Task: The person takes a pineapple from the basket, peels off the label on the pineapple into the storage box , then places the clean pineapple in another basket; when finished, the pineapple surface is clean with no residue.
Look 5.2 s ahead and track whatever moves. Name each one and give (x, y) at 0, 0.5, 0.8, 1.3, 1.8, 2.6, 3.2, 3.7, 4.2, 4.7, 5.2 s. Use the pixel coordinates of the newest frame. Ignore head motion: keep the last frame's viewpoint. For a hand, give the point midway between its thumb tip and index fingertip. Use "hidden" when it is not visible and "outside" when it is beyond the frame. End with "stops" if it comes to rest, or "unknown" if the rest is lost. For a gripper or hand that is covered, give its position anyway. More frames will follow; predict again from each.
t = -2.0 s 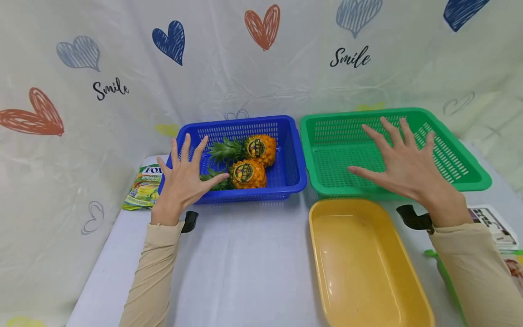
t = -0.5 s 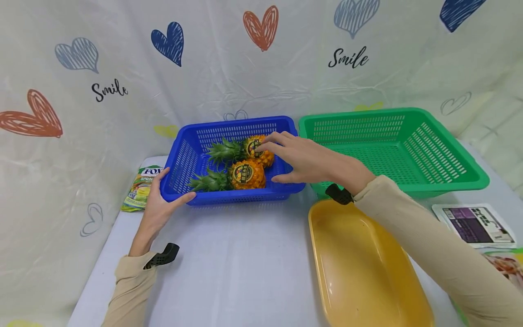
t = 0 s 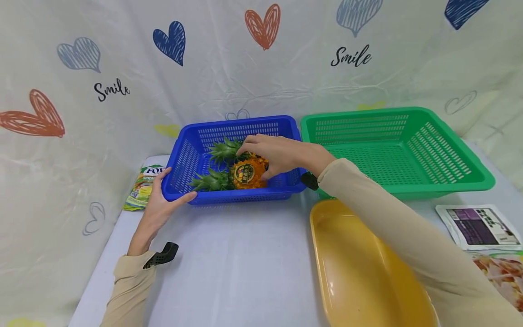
orange pineapple with green crown: (239, 176) (237, 177) (237, 178) (236, 178) (235, 178) (239, 170) (251, 162) (251, 215) (264, 237) stops
round black and gold label sticker: (244, 174) (244, 174) (244, 174) (244, 174) (244, 174) (249, 163) (266, 155) (266, 206) (278, 229) (280, 232) (275, 227)
right hand: (255, 169) (252, 177) (251, 178) (249, 177) (250, 179) (254, 169) (269, 167) (273, 220) (283, 237) (284, 240) (281, 236)

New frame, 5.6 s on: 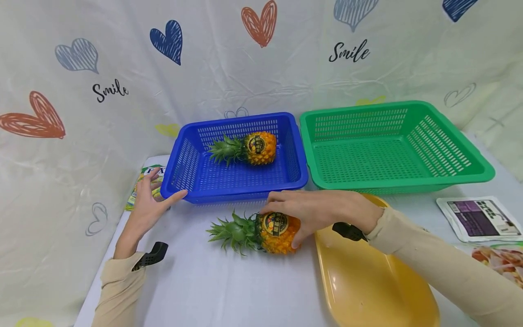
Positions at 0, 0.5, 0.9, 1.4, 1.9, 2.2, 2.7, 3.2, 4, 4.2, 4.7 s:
round black and gold label sticker: (275, 223) (275, 223) (275, 223) (275, 223) (275, 223) (274, 222) (273, 222) (273, 222) (282, 220) (288, 220) (324, 229)
left hand: (176, 178) (223, 201) (255, 227) (256, 229) stops
right hand: (282, 232) (282, 232) (282, 233) (282, 232) (275, 221) (271, 222) (273, 227) (273, 229) (282, 226) (289, 228) (334, 228)

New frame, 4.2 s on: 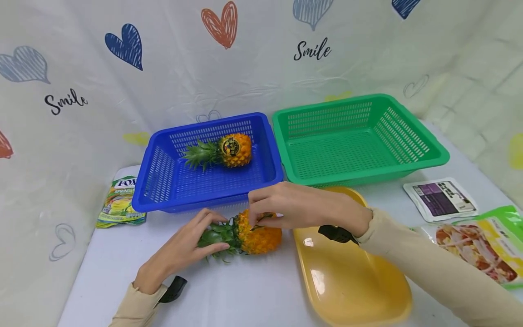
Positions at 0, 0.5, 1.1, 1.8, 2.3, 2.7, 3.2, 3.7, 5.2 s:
round black and gold label sticker: (263, 221) (299, 226) (313, 233) (315, 243) stops
right hand: (265, 229) (309, 224) (323, 229) (325, 239) (325, 241) (324, 241) (323, 236) (298, 225) (261, 241)

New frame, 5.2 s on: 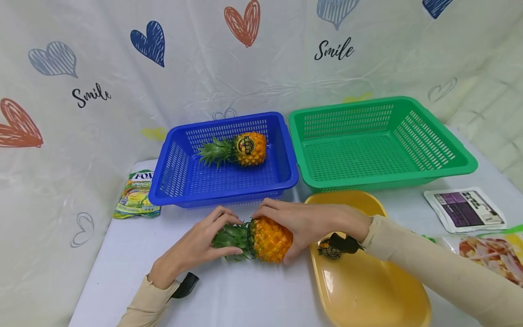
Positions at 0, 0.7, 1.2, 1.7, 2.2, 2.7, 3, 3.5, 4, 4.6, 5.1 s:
orange pineapple with green crown: (259, 240) (258, 237) (296, 198) (357, 150) (387, 143) (395, 137) (389, 146) (380, 156) (383, 158) stops
left hand: (248, 240) (234, 228) (224, 195) (298, 209) (324, 183) (321, 167) stops
right hand: (274, 241) (277, 238) (319, 196) (384, 154) (410, 144) (415, 138) (408, 148) (399, 156) (402, 158) stops

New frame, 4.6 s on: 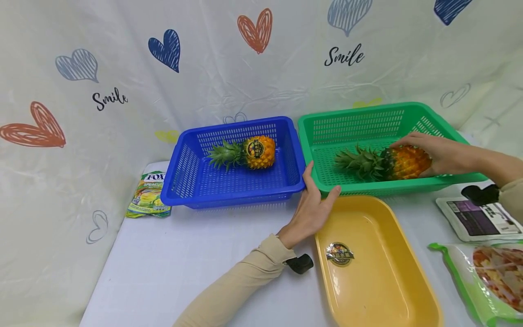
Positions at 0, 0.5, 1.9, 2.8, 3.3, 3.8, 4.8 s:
right hand: (412, 164) (414, 164) (376, 163) (344, 154) (306, 145) (272, 141) (261, 151)

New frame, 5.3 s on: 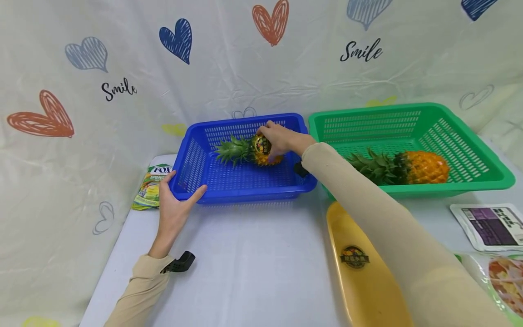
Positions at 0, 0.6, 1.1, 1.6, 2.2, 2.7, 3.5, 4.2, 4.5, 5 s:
yellow-orange pineapple with green crown: (257, 150) (256, 150) (257, 149) (249, 133) (252, 174) (272, 231) (281, 242) (280, 239) stops
left hand: (194, 179) (195, 179) (195, 178) (195, 179) (195, 181) (193, 181) (192, 182) (235, 198) (275, 236) (275, 237)
right hand: (268, 148) (264, 149) (265, 148) (261, 133) (272, 176) (292, 229) (299, 240) (295, 237) (293, 239) (291, 238)

